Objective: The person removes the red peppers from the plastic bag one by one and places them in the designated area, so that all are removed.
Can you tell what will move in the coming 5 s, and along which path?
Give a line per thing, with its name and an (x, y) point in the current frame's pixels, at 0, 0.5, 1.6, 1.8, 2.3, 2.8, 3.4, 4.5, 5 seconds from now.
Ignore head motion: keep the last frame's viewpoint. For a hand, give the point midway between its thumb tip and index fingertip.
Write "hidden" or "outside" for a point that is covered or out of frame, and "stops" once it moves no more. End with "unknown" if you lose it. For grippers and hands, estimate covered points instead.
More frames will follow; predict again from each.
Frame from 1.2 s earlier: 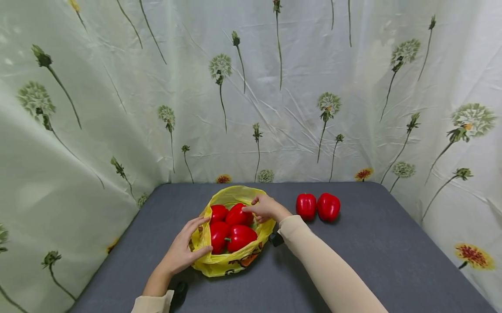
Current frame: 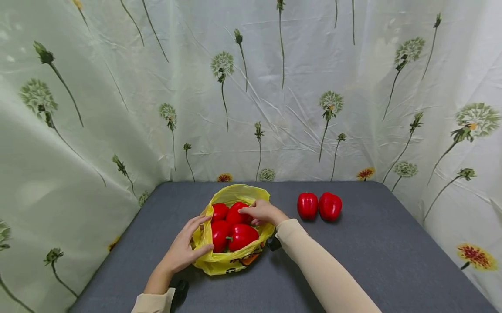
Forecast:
red bell pepper: (239, 215) (241, 215) (251, 204) (253, 202) (263, 194) (274, 188) (283, 185) (301, 183) (314, 184)
right hand: (243, 214) (244, 215) (253, 197) (254, 195) (265, 186) (276, 181) (285, 178) (303, 175) (318, 174)

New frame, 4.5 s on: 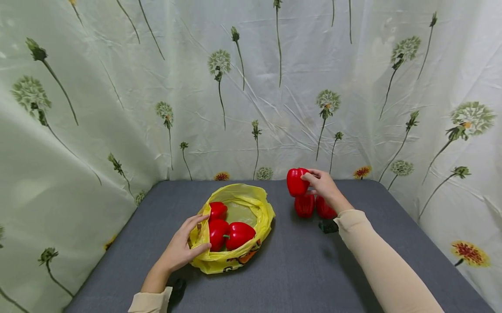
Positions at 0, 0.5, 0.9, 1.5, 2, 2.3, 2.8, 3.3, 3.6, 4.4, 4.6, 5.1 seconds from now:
red bell pepper: (298, 182) (311, 182) (322, 184) (339, 189) (349, 192) (352, 196) (355, 204) (355, 209) stops
right hand: (300, 173) (315, 173) (326, 176) (345, 181) (353, 187) (358, 191) (362, 199) stops

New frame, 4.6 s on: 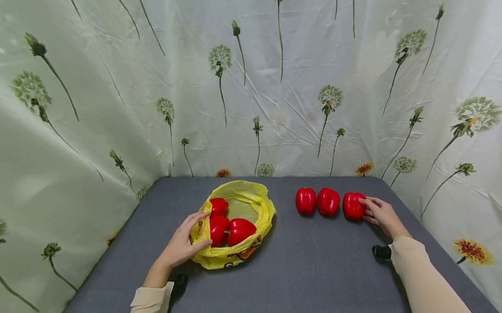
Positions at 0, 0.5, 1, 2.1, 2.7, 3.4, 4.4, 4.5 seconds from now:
right hand: (363, 199) (362, 199) (363, 199) (368, 182) (349, 173) (319, 176) (283, 190) (279, 191)

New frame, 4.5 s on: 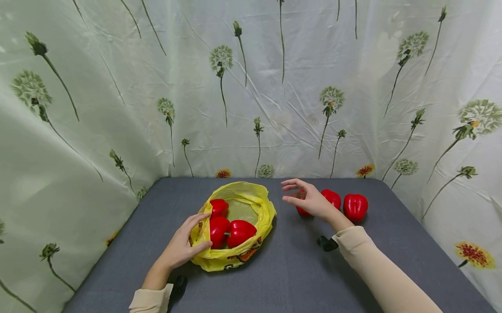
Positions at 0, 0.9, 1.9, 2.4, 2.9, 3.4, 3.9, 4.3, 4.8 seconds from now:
right hand: (280, 192) (253, 206) (238, 229) (235, 230) (234, 231) (237, 224) (240, 221) (240, 224) (235, 227)

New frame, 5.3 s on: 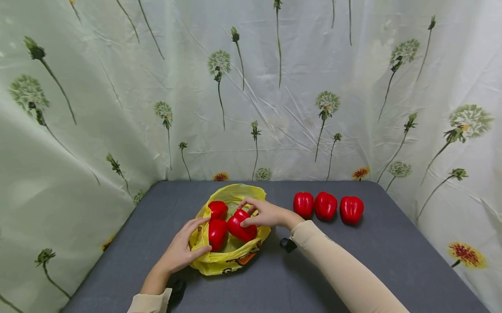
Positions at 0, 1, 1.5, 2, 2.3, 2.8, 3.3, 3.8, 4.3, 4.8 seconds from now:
red bell pepper: (242, 225) (268, 207) (279, 209) (289, 214) (292, 221) (296, 226) (302, 229) (307, 230) stops
right hand: (237, 219) (268, 200) (281, 202) (291, 207) (294, 214) (299, 220) (304, 222) (311, 223) stops

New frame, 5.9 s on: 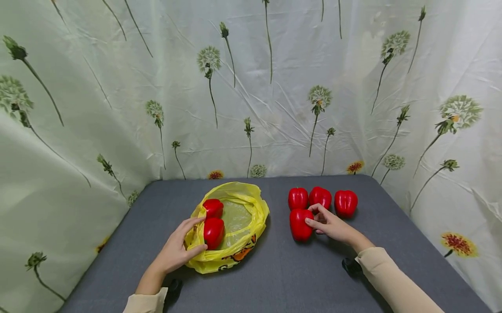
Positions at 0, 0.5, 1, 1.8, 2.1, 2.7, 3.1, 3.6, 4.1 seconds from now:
right hand: (305, 219) (305, 218) (307, 218) (312, 205) (312, 198) (293, 185) (271, 187) (247, 197) (230, 209)

